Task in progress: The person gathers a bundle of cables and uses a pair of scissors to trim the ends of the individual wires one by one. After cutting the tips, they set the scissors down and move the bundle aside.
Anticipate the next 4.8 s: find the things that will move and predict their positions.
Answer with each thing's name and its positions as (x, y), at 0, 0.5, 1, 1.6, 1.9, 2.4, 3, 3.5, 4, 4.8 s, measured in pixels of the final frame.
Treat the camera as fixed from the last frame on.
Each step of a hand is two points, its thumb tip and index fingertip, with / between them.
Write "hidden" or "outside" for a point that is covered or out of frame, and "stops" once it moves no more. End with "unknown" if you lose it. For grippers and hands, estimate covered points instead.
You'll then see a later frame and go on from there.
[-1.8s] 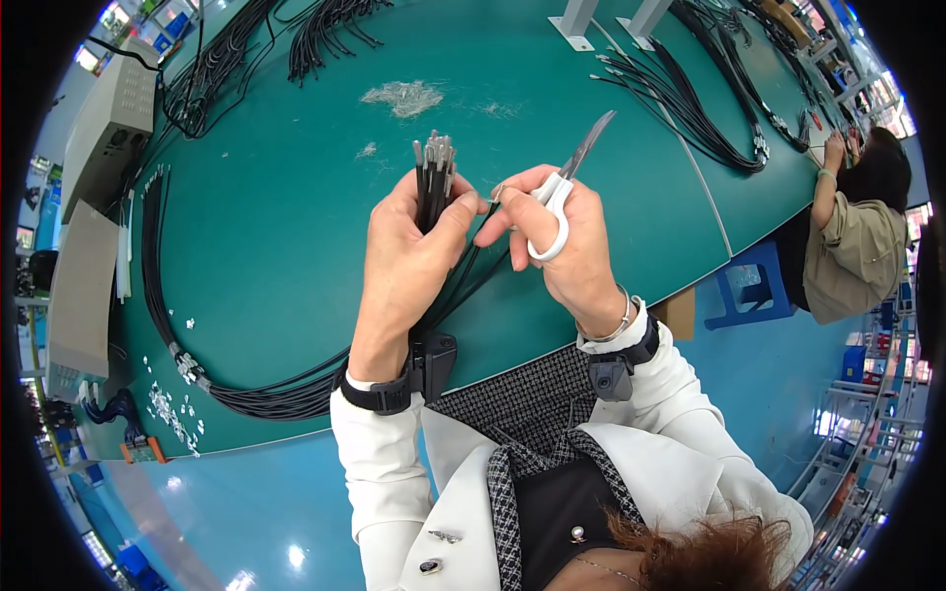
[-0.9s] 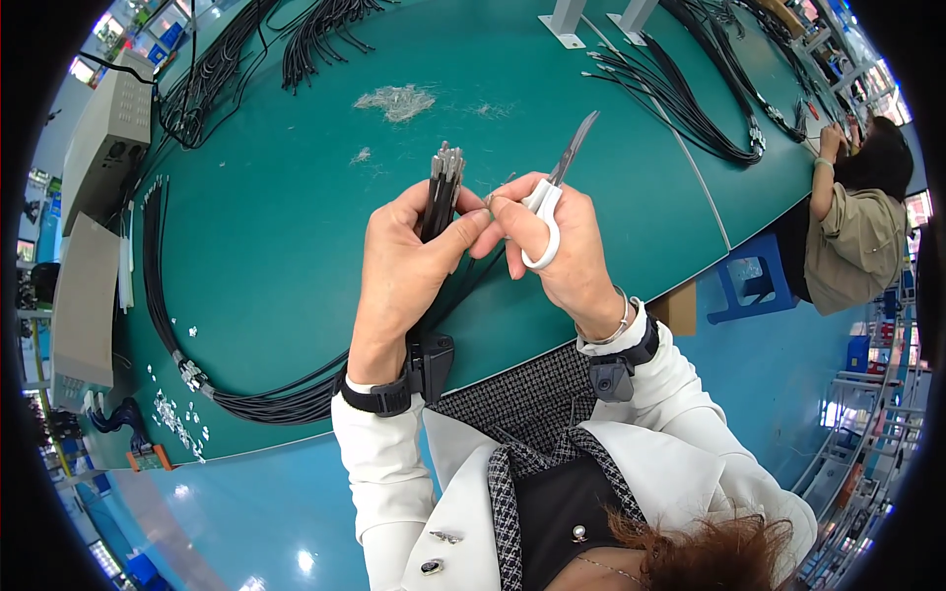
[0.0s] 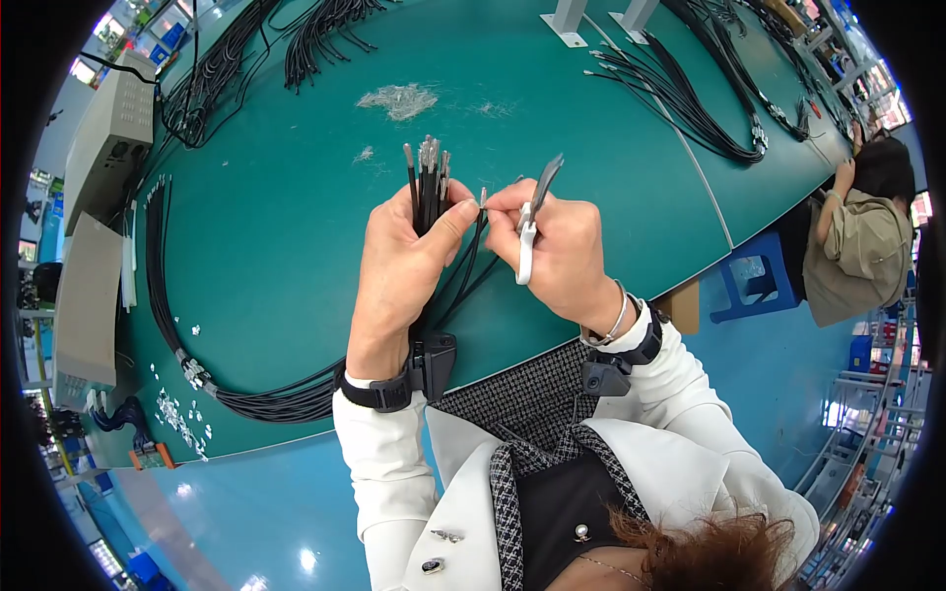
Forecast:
white-handled scissors: (531, 219) (551, 201) (588, 172) (579, 181) (548, 197) (582, 183) (579, 184) (561, 195) (582, 181) (539, 200)
right hand: (496, 214)/(496, 203) (501, 217)/(496, 208) (534, 190)/(522, 185) (527, 202)/(522, 199) (504, 218)/(501, 215) (532, 200)/(531, 197) (528, 205)/(523, 201) (515, 213)/(513, 211) (531, 197)/(527, 194) (508, 225)/(515, 214)

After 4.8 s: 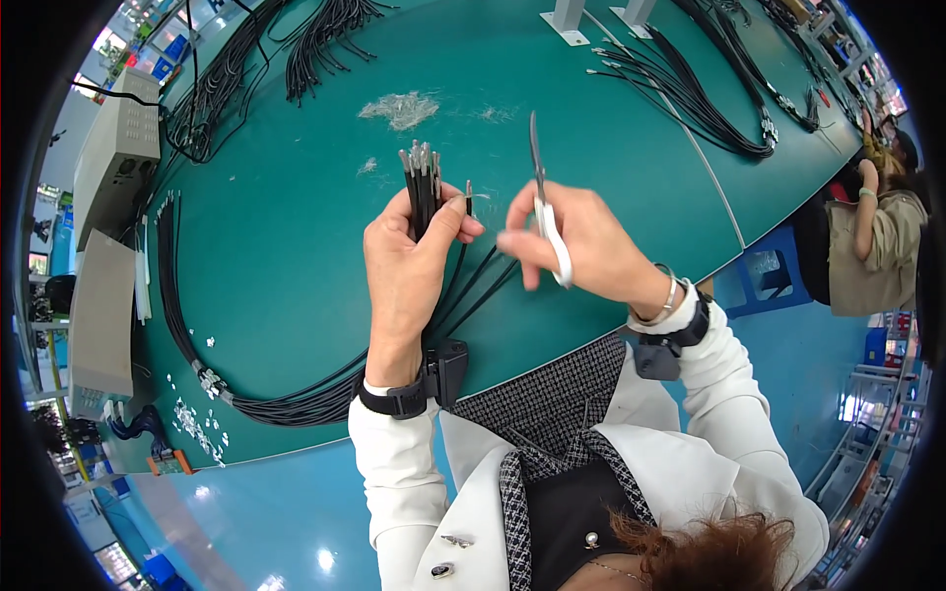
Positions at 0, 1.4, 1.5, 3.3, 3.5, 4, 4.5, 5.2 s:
white-handled scissors: (544, 207) (519, 268) (520, 268) (515, 262) (515, 261) (534, 227) (607, 182) (553, 194)
left hand: (459, 198)/(463, 201) (467, 205)/(471, 196) (466, 205)/(471, 196) (466, 203)/(468, 200) (464, 202)/(467, 200) (455, 191)/(458, 190) (464, 209)/(464, 206) (475, 219)/(466, 211)
right hand: (513, 233)/(520, 222) (509, 293)/(515, 321) (509, 293)/(515, 322) (499, 286)/(523, 319) (501, 286)/(524, 317) (506, 254)/(525, 288) (561, 198)/(546, 200) (502, 214)/(495, 216)

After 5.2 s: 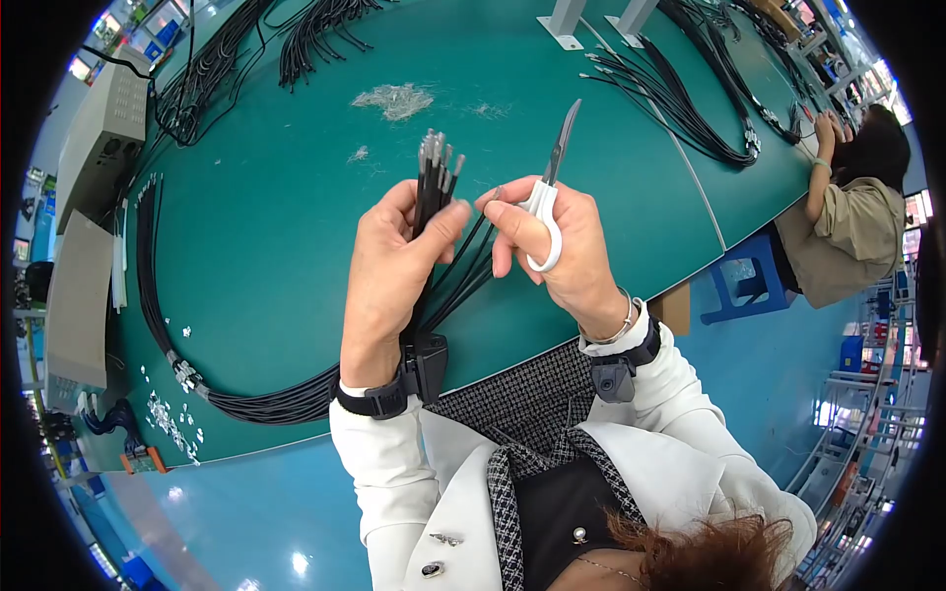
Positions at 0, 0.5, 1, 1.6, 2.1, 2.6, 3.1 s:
white-handled scissors: (547, 188) (521, 207) (522, 203) (519, 205) (536, 194) (544, 185) (541, 199)
right hand: (496, 205)/(488, 208) (479, 237)/(475, 243) (479, 232)/(475, 235) (475, 232)/(474, 236) (488, 216)/(480, 217) (495, 200)/(484, 201) (491, 210)/(482, 201)

